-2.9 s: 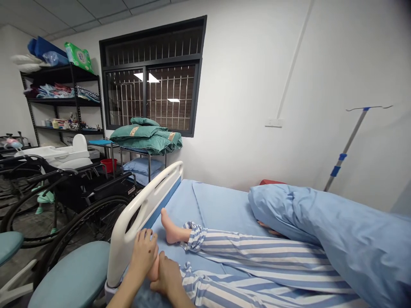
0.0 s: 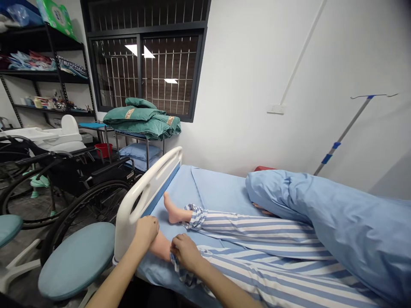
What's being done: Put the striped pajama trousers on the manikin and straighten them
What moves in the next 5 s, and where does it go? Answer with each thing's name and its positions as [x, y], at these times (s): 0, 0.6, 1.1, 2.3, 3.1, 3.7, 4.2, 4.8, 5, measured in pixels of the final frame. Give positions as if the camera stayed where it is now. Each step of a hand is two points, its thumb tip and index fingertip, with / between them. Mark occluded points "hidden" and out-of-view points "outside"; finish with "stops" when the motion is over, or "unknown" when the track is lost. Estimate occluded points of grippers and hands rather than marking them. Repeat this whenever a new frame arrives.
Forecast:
manikin leg with bare foot: [159, 245] [152, 234] stops
left hand: [156, 221]/[154, 224] [175, 216]/[177, 213] [192, 220]/[187, 206] unknown
right hand: [173, 249]/[172, 248] [189, 223]/[191, 229] [199, 213]/[202, 220] [193, 200]/[195, 208] [205, 196]/[205, 203] [209, 193]/[213, 200] [215, 198]/[217, 206] [221, 196]/[223, 203] [220, 197]/[222, 203]

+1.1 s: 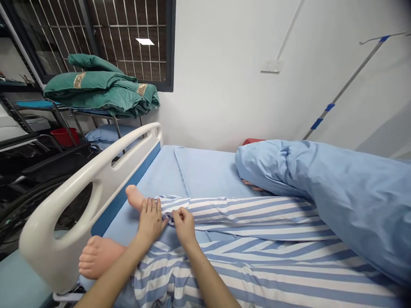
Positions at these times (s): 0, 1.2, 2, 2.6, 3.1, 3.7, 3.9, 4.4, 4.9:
blue and white striped pajama trousers: [247, 250] [249, 244] [255, 247] stops
right hand: [174, 211]/[178, 220] [164, 196]/[169, 205] [184, 184]/[184, 194] [188, 181]/[194, 190] [197, 185]/[200, 194] [204, 182]/[207, 190] [204, 182]/[206, 190] [215, 185]/[218, 195] [219, 183]/[221, 192]

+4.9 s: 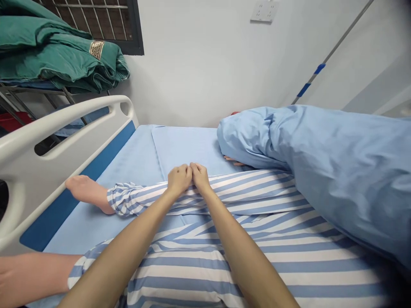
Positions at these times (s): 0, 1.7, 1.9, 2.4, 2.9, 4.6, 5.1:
left hand: [189, 167]/[189, 175] [213, 162]/[216, 170] [213, 166]/[217, 174] [216, 168]/[218, 174] [227, 153]/[233, 162] [161, 174]/[158, 183] [142, 181]/[143, 184]
right hand: [191, 163]/[194, 172] [218, 161]/[222, 167] [218, 162]/[222, 169] [221, 165]/[227, 174] [232, 157]/[229, 166] [251, 161]/[249, 169] [239, 159]/[238, 167]

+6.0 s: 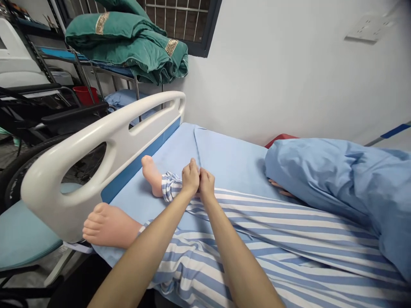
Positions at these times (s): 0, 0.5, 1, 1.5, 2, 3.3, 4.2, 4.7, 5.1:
left hand: [192, 162]/[199, 171] [199, 171]/[199, 177] [209, 167]/[212, 177] [210, 172]/[211, 181] [223, 171]/[223, 181] [241, 179]/[239, 188] [255, 179]/[255, 188] [266, 188]/[263, 197] [291, 189]/[288, 199]
right hand: [201, 168]/[200, 178] [202, 169]/[204, 180] [214, 169]/[213, 178] [221, 171]/[222, 183] [230, 172]/[228, 182] [251, 178]/[251, 190] [276, 182]/[275, 194] [285, 185]/[285, 197] [302, 184]/[298, 194]

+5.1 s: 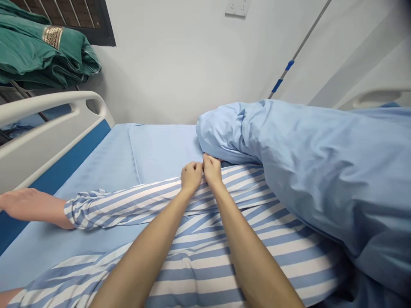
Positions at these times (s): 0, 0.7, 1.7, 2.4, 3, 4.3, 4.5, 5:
left hand: [198, 164]/[199, 173] [219, 161]/[220, 169] [112, 187]/[113, 197] [106, 176]/[112, 187] [116, 182]/[124, 189] [147, 173]/[149, 184] [154, 173]/[156, 184] [172, 169]/[172, 180]
right hand: [202, 157]/[203, 166] [228, 150]/[219, 157] [190, 161]/[190, 170] [110, 179]/[113, 190] [112, 174]/[121, 185] [151, 168]/[157, 179] [159, 170]/[163, 181] [177, 164]/[182, 177]

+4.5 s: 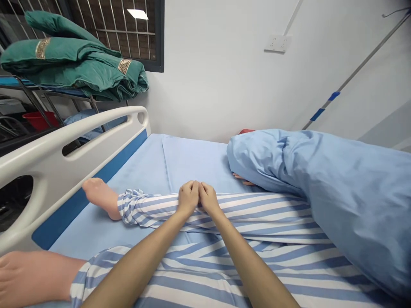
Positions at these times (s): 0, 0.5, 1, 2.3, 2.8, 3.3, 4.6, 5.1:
blue and white striped pajama trousers: [234, 250] [234, 250] [234, 250] [234, 250] [234, 250] [223, 247] [222, 247] [224, 243]
manikin leg with bare foot: [29, 277] [29, 277] [29, 277] [29, 277] [29, 277] [29, 277] [50, 267] [53, 266]
left hand: [195, 183]/[195, 193] [211, 182]/[211, 193] [233, 184]/[231, 194] [219, 204]/[218, 214] [128, 249]/[123, 267] outside outside unknown
right hand: [200, 181]/[202, 192] [220, 179]/[223, 192] [246, 180]/[247, 192] [262, 181]/[254, 185] [251, 184]/[251, 191] [123, 300]/[127, 273] outside/[94, 269] outside/[97, 266]

